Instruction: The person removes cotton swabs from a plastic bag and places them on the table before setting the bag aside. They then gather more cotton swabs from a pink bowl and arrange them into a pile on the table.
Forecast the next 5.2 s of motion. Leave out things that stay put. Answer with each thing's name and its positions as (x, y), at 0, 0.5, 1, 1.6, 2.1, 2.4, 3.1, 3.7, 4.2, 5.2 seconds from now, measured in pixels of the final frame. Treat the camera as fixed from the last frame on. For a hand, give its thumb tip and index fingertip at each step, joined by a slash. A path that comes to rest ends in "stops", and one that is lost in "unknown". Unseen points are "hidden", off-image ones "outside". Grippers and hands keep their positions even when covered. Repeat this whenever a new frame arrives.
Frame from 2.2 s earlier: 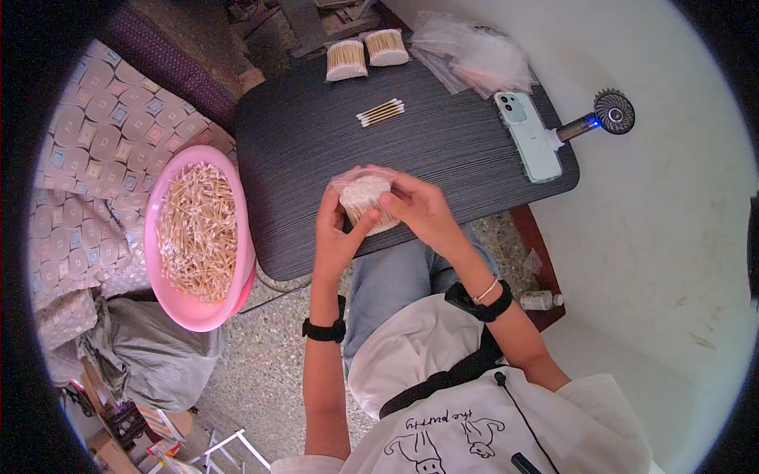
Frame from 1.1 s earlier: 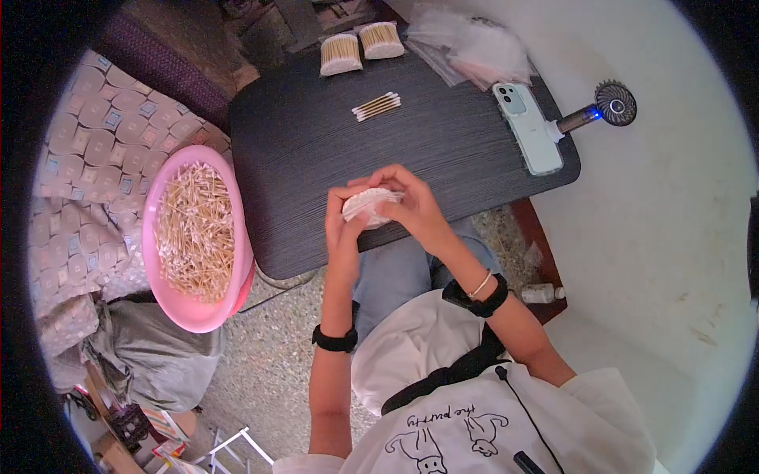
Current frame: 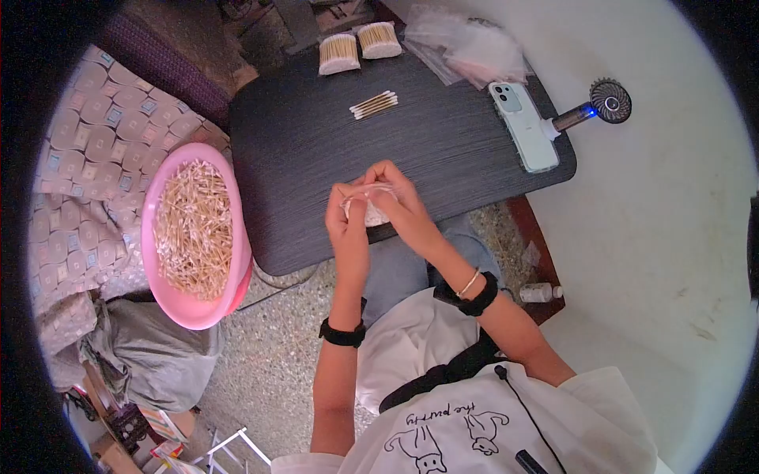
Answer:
clear plastic bag of cotton swabs: (371, 206) (372, 199) (370, 198) (372, 199) (383, 198) (376, 194) (381, 187) (379, 182) (375, 186) (378, 180)
left hand: (359, 196)/(367, 196) (352, 192)/(366, 176) (354, 187)/(359, 173) (343, 188)/(341, 186) (353, 187)/(357, 188) (365, 187)/(355, 165) (385, 214)/(365, 165) (379, 217)/(371, 211) (378, 211)/(369, 210) (377, 210)/(361, 203)
right hand: (371, 195)/(369, 187) (374, 182)/(367, 168) (374, 186)/(368, 173) (383, 166)/(373, 162) (387, 159)/(372, 163) (386, 160)/(375, 158) (394, 154)/(385, 155) (401, 157)/(398, 152) (392, 169)/(393, 162) (400, 161)/(399, 157)

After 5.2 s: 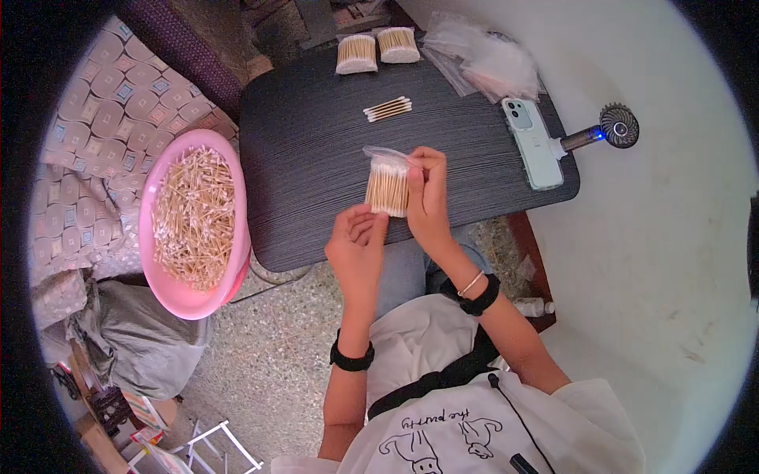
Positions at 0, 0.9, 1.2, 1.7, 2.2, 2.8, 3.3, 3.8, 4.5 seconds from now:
clear plastic bag of cotton swabs: (388, 185) (390, 187) (391, 190) (381, 177) (367, 185) (371, 183) (373, 182) (359, 182) (351, 192)
left hand: (383, 215)/(368, 206) (385, 213)/(377, 185) (394, 216)/(387, 183) (372, 208)/(355, 186) (355, 208)/(348, 200) (358, 208)/(350, 201) (376, 202)/(353, 170) (360, 201)/(346, 174) (351, 190)/(347, 172)
right hand: (411, 168)/(411, 164) (417, 159)/(406, 155) (417, 160)/(407, 156) (413, 162)/(410, 158) (387, 182)/(392, 175) (391, 179)/(393, 171) (395, 170)/(390, 153) (363, 206)/(369, 181) (356, 213)/(359, 180)

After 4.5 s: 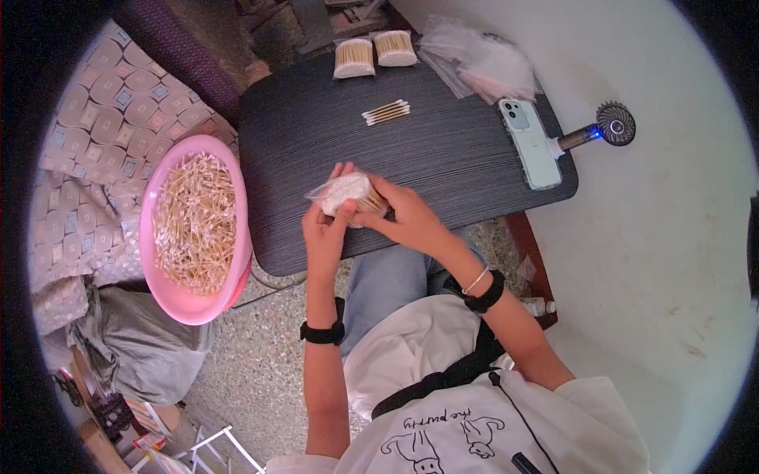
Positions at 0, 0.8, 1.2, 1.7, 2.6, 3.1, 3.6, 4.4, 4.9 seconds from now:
clear plastic bag of cotton swabs: (351, 196) (365, 184) (370, 192) (373, 203) (359, 195) (370, 196) (372, 199) (341, 191) (348, 193)
small bunch of cotton swabs: (388, 116) (388, 116) (388, 116) (388, 116) (388, 116) (388, 116) (388, 116) (387, 118) (395, 154)
left hand: (351, 193)/(347, 176) (364, 204)/(359, 188) (353, 204)/(335, 174) (360, 205)/(327, 170) (361, 205)/(352, 186) (364, 199)/(360, 185) (362, 195)/(358, 181) (318, 182)/(330, 169) (327, 182)/(336, 168)
right hand: (357, 216)/(359, 184) (373, 192)/(375, 175) (379, 190)/(380, 179) (380, 194)/(384, 180) (371, 201)/(365, 176) (378, 196)/(375, 179) (377, 183)/(373, 180) (401, 145)/(392, 115) (411, 153)/(410, 146)

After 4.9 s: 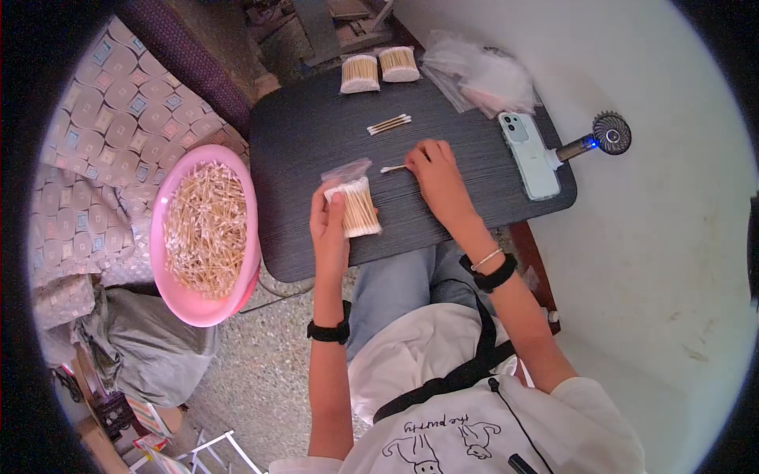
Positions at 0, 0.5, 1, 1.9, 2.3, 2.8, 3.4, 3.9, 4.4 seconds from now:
clear plastic bag of cotton swabs: (353, 204) (381, 214) (396, 210) (382, 203) (383, 204) (381, 202) (383, 199) (381, 198) (377, 194)
small bunch of cotton swabs: (398, 167) (422, 200) (435, 207) (410, 227) (409, 230) (406, 231) (408, 219) (401, 222) (391, 223)
left hand: (333, 193)/(342, 180) (384, 213)/(372, 189) (407, 226)/(412, 187) (407, 236)/(395, 228) (403, 234)/(394, 221) (400, 230)/(393, 223) (394, 232)/(384, 211) (402, 231)/(390, 218) (388, 229)/(382, 223)
right hand: (414, 165)/(413, 159) (432, 203)/(431, 200) (447, 211)/(441, 211) (424, 231)/(412, 238) (423, 233)/(411, 238) (412, 234)/(401, 235) (419, 228)/(408, 234) (413, 225)/(402, 232) (404, 230)/(396, 235)

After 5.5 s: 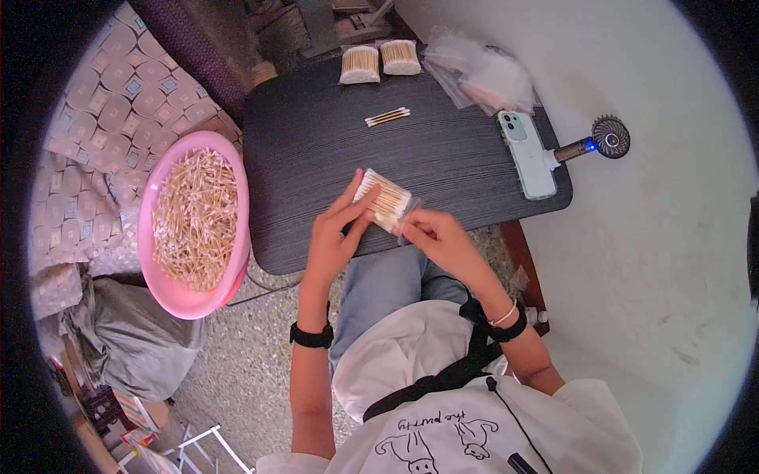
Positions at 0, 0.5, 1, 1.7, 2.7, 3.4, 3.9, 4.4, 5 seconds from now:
clear plastic bag of cotton swabs: (385, 201) (386, 204) (387, 200) (388, 198) (389, 186) (396, 187) (359, 212) (350, 212) (349, 206)
left hand: (371, 214)/(378, 188) (368, 210)/(380, 188) (370, 203)/(364, 178) (356, 199)/(358, 177) (366, 204)/(359, 177) (385, 220)/(364, 182) (369, 224)/(357, 189) (344, 214)/(332, 174) (357, 227)/(343, 180)
right hand: (402, 231)/(399, 233) (394, 232)/(399, 233) (401, 228)/(406, 225) (413, 219)/(410, 217) (414, 220)/(413, 200) (413, 196)/(421, 172) (393, 202)/(375, 181) (372, 215)/(363, 184) (395, 141)/(393, 111)

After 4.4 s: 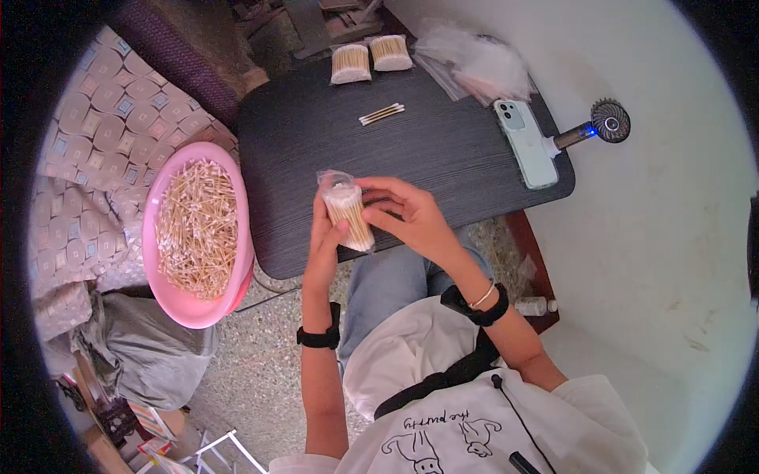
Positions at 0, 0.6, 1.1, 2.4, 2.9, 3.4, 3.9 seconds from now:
clear plastic bag of cotton swabs: (347, 213) (347, 207) (353, 210) (353, 223) (360, 220) (369, 222) (369, 222)
small bunch of cotton swabs: (382, 114) (377, 114) (410, 150) (399, 232) (404, 235) (393, 232) (392, 232)
left hand: (342, 216)/(328, 176) (356, 229)/(339, 182) (336, 212)/(345, 199) (391, 223)/(389, 206) (401, 238)/(406, 211) (375, 218)/(383, 197) (391, 226)/(391, 223)
right hand: (369, 216)/(359, 185) (390, 138)/(385, 108) (417, 155)/(420, 150) (408, 225)/(401, 244) (409, 227)/(401, 247) (405, 231)/(393, 249) (405, 233)/(394, 243)

